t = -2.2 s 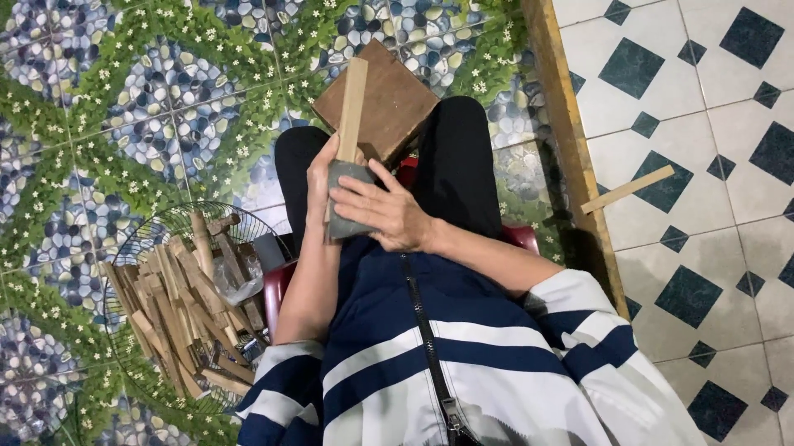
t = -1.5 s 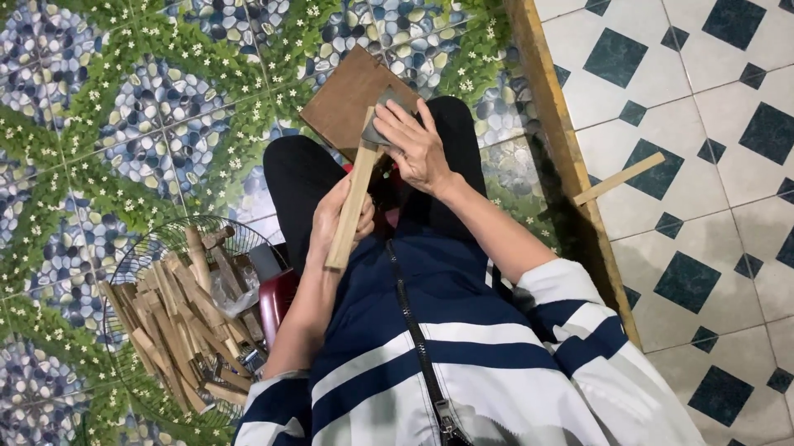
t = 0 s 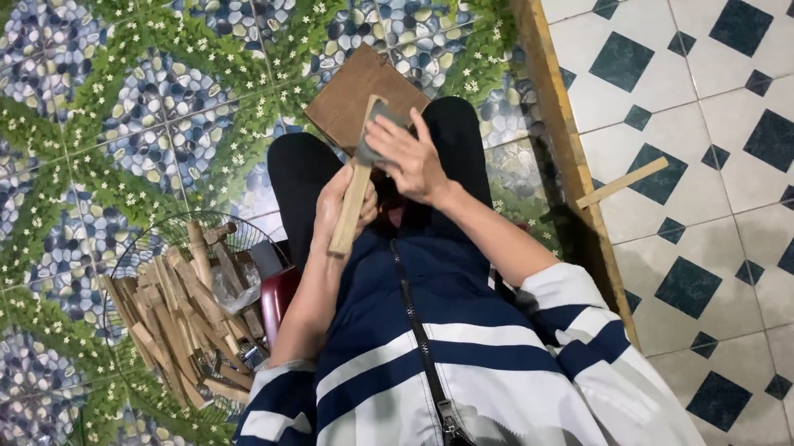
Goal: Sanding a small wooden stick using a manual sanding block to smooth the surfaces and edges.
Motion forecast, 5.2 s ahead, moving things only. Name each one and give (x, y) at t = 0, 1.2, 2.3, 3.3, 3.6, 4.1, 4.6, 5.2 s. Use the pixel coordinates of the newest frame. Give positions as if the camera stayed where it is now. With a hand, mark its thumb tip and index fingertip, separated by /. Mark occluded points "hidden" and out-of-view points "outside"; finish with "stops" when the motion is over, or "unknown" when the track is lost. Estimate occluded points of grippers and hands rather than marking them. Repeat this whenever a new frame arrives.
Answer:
flat light wooden stick: (359, 176) (337, 155) (371, 188) (339, 156) (351, 166) (374, 187) (356, 183) (374, 190)
grey sanding block: (382, 135) (340, 224) (403, 110) (341, 221) (355, 176) (399, 112) (369, 156) (398, 115)
left hand: (353, 168)/(372, 156) (326, 141)/(350, 163) (364, 181)/(379, 165) (327, 151)/(352, 143) (351, 178)/(349, 158) (365, 180)/(380, 161) (342, 177)/(364, 175) (370, 192)/(377, 166)
right hand: (373, 164)/(366, 138) (343, 265)/(322, 238) (390, 134)/(386, 111) (352, 258)/(324, 230) (361, 216)/(341, 185) (387, 138)/(384, 116) (359, 187)/(351, 162) (388, 143)/(383, 116)

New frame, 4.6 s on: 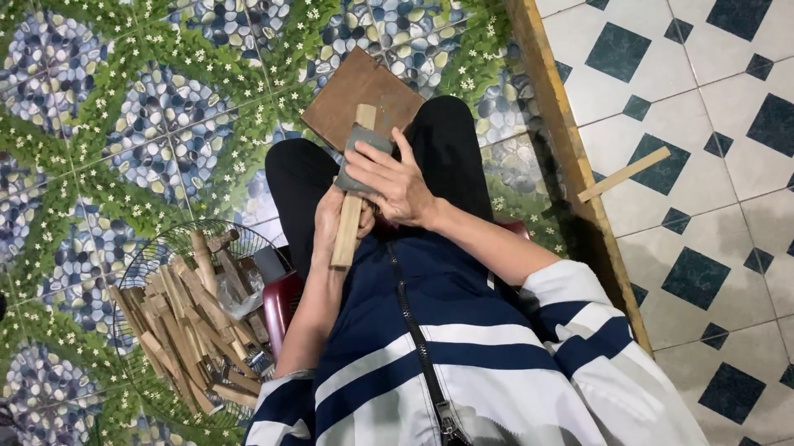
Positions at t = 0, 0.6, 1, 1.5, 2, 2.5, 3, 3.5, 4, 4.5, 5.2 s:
flat light wooden stick: (354, 187) (371, 193) (349, 188) (363, 192) (337, 162) (331, 164) (359, 197) (351, 193) (333, 158) (341, 164) (361, 198)
grey sanding block: (363, 161) (391, 118) (362, 164) (392, 120) (341, 202) (338, 211) (384, 126) (371, 146) (337, 217) (347, 185) (391, 122)
left hand: (340, 182)/(361, 180) (367, 196)/(373, 170) (342, 185)/(351, 161) (358, 187)/(370, 167) (319, 177)/(342, 159) (327, 161)/(341, 156) (355, 193)/(364, 169) (347, 189)/(358, 169) (323, 172)/(338, 152) (331, 164)/(344, 151) (358, 196)/(369, 174)
right hand: (355, 192)/(347, 167) (382, 146)/(377, 120) (355, 196)/(346, 169) (379, 151)/(375, 124) (342, 238)/(327, 210) (359, 244)/(324, 216) (377, 155)/(368, 131) (361, 177)/(354, 151) (337, 253)/(322, 227) (358, 218)/(335, 194) (379, 146)/(375, 125)

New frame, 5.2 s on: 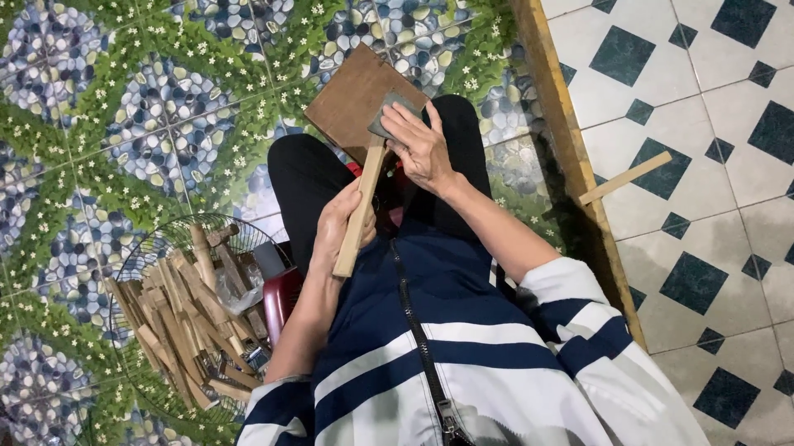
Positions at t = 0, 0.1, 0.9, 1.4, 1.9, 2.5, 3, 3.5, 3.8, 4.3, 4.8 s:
flat light wooden stick: (365, 195) (365, 190) (350, 159) (366, 182) (365, 185) (348, 159) (360, 176) (376, 186) (359, 177) (348, 152) (363, 185)
grey sanding block: (396, 119) (394, 121) (344, 214) (377, 142) (377, 138) (340, 217) (364, 158) (400, 109) (361, 162) (338, 220) (370, 145)
left hand: (362, 193)/(372, 171) (359, 189)/(369, 168) (332, 148)/(352, 177) (365, 179)/(375, 166) (362, 176)/(374, 162) (346, 175)/(360, 167) (347, 177)/(362, 172) (371, 185)/(386, 166) (355, 186)/(359, 178) (338, 145)/(356, 160) (359, 182)/(377, 180)
right hand: (384, 142)/(380, 121) (381, 148)/(377, 126) (344, 258)/(324, 231) (369, 178)/(358, 151) (369, 175)/(360, 144) (342, 264)/(320, 236) (361, 197)/(345, 169) (386, 145)/(380, 115) (355, 203)/(341, 173) (345, 263)/(321, 238) (368, 180)/(354, 154)

